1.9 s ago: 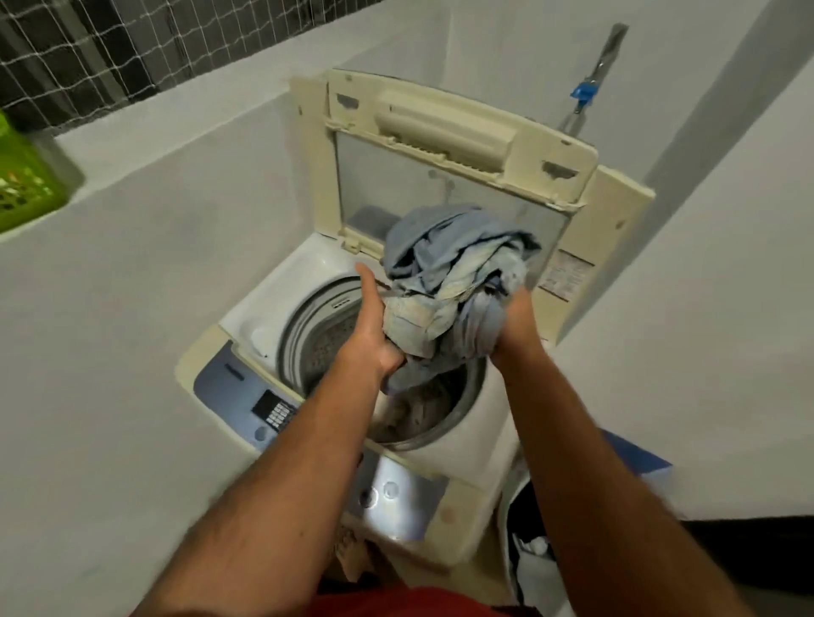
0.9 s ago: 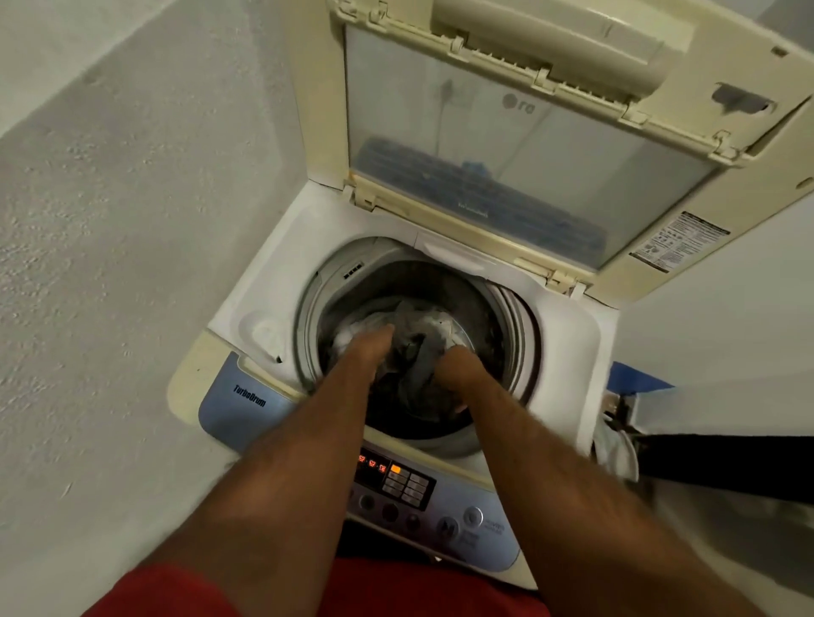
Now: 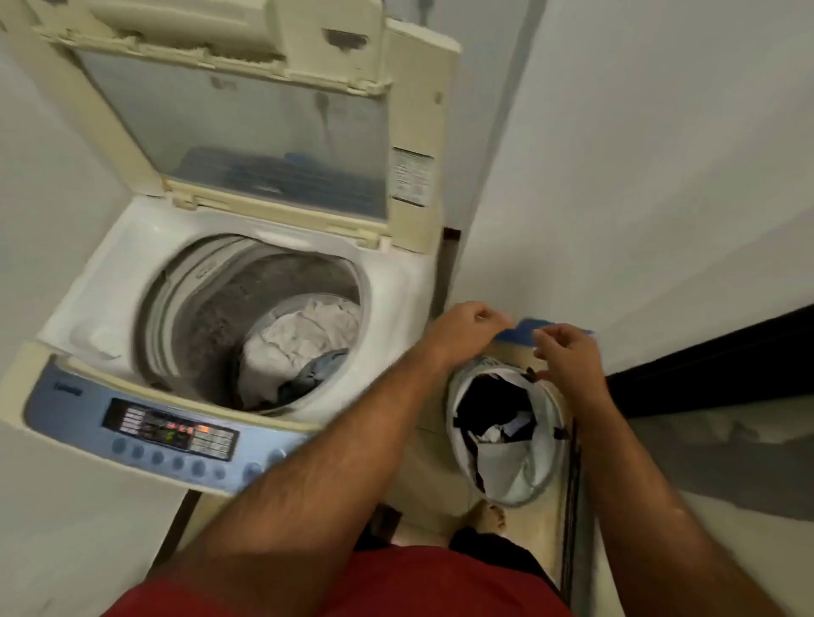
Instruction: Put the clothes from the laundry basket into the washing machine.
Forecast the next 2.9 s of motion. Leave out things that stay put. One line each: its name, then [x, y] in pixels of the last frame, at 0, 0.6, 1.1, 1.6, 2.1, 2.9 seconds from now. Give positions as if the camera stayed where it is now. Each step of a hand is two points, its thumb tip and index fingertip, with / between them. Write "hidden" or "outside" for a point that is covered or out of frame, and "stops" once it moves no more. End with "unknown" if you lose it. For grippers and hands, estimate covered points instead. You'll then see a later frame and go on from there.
black garment: [490, 401] [490, 401] [490, 401] [490, 400] [521, 393] [587, 370]
left hand: [514, 316]/[504, 326] [551, 409]/[538, 420] [501, 416]/[490, 418] [478, 406]/[480, 418] [526, 407]/[532, 406] [601, 352]/[606, 371]
right hand: [534, 331]/[534, 337] [583, 440]/[583, 453] [509, 433]/[508, 434] [500, 410]/[499, 411] [560, 394]/[554, 399] [657, 357]/[650, 351]

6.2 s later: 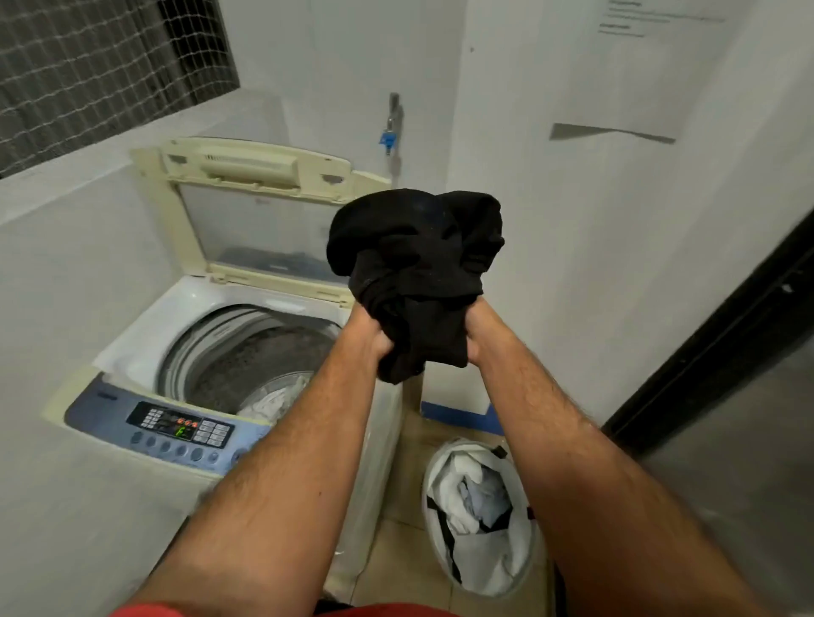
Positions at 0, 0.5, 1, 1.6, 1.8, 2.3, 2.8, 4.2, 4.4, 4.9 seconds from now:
black garment: [417, 274] [334, 315] [274, 345] [288, 381] [298, 373] stops
light blue and navy clothes: [483, 496] [483, 496] [483, 496] [483, 496] [483, 496] [483, 496] [483, 496] [482, 489] [483, 480] [507, 466]

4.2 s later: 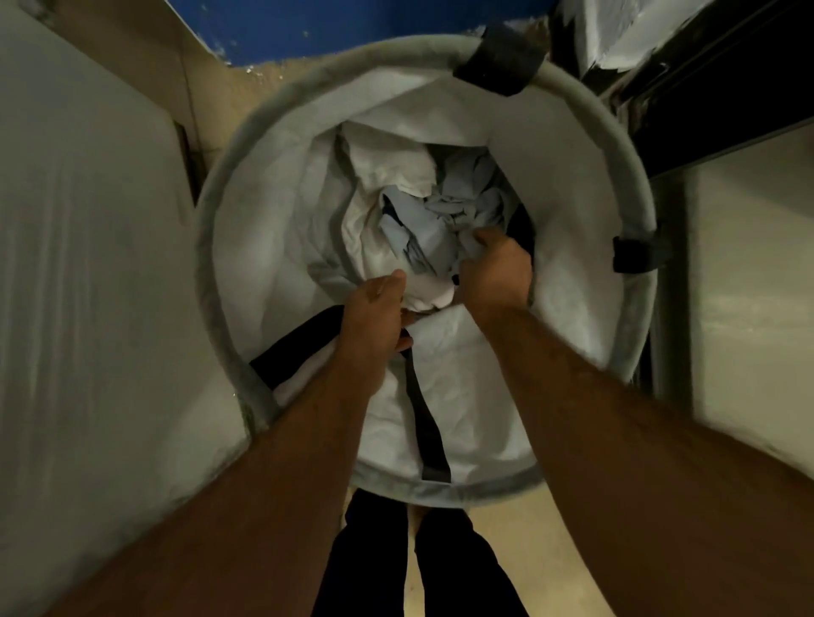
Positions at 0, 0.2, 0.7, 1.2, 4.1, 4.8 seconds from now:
light blue and navy clothes: [448, 219] [446, 215] [626, 260] hidden hidden hidden
left hand: [398, 274]/[409, 286] [397, 269]/[417, 290] [574, 124]/[630, 260] unknown
right hand: [475, 256]/[479, 236] [504, 225]/[494, 241] unknown

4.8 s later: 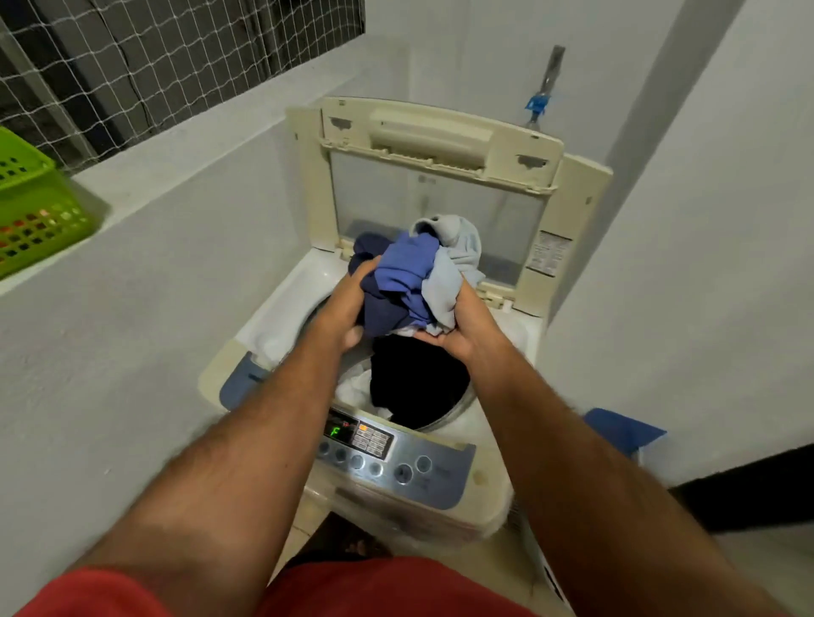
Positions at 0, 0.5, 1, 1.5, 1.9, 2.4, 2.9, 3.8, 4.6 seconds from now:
light blue and navy clothes: [415, 276] [415, 367] [378, 386] [367, 377] stops
white garment: [562, 500] [562, 500] [562, 500] [562, 500] [562, 500] [562, 500] [562, 500] [562, 500] [627, 474]
left hand: [385, 264]/[395, 275] [352, 318]/[374, 342] [341, 296]/[341, 329] [458, 291]/[463, 303] [607, 337]/[606, 344] [730, 470]/[734, 482] [660, 487]/[658, 501] [556, 501]/[554, 516] [582, 470]/[591, 501]
right hand: [439, 278]/[419, 282] [396, 327]/[395, 344] [361, 318]/[367, 345] [476, 301]/[471, 315] [630, 386]/[629, 401] [764, 528]/[764, 541] [691, 540]/[691, 553] [556, 521]/[564, 520] [633, 478]/[632, 479]

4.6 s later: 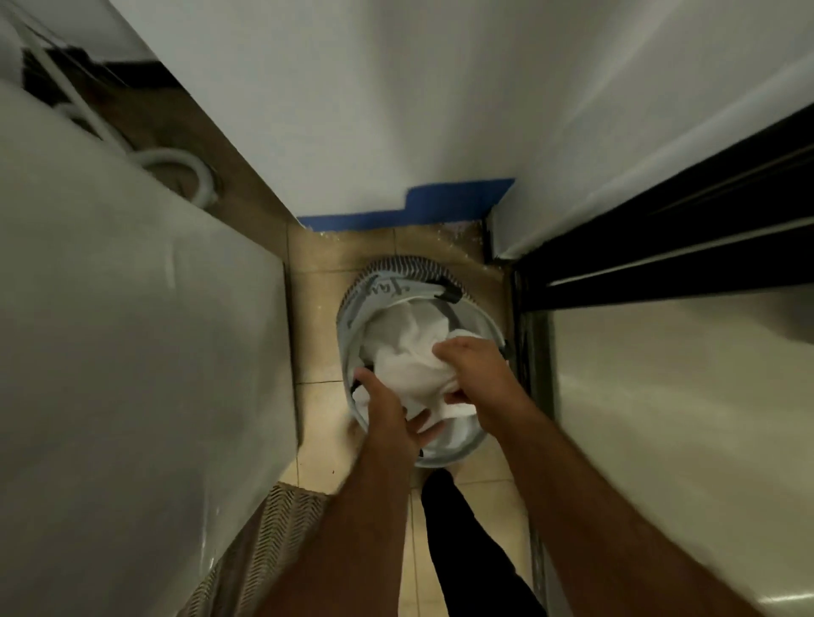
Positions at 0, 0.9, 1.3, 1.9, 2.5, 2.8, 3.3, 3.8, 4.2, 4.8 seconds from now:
white garment: [417, 356] [480, 418] outside hidden hidden hidden hidden outside outside outside
left hand: [358, 364]/[398, 382] [496, 486]/[519, 484] unknown
right hand: [435, 348]/[430, 355] [529, 528]/[523, 435] unknown

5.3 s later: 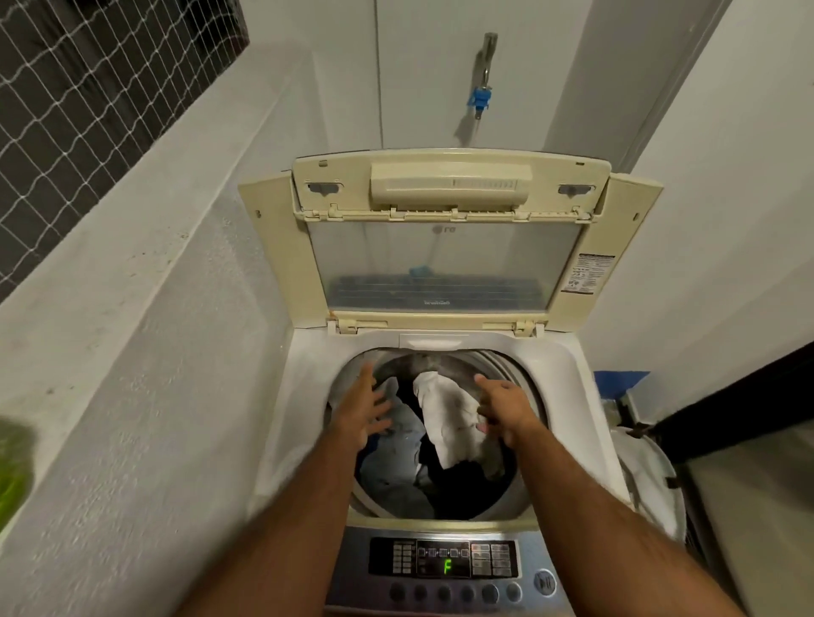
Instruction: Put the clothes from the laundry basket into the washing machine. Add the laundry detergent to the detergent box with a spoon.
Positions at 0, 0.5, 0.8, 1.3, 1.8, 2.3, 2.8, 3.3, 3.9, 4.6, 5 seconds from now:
left hand: [371, 363]/[379, 380] [397, 327]/[410, 348] [398, 325]/[414, 341] [397, 326]/[417, 337] [406, 355]/[397, 346] [410, 367]/[405, 356] [412, 395]/[392, 371] [353, 448]/[325, 412] outside outside outside
right hand: [473, 380]/[479, 395] [481, 325]/[458, 346] [482, 324]/[454, 336] [484, 324]/[451, 333] [467, 347]/[476, 343] [459, 368]/[461, 361] [464, 391]/[467, 380] [385, 421]/[388, 415] outside outside outside

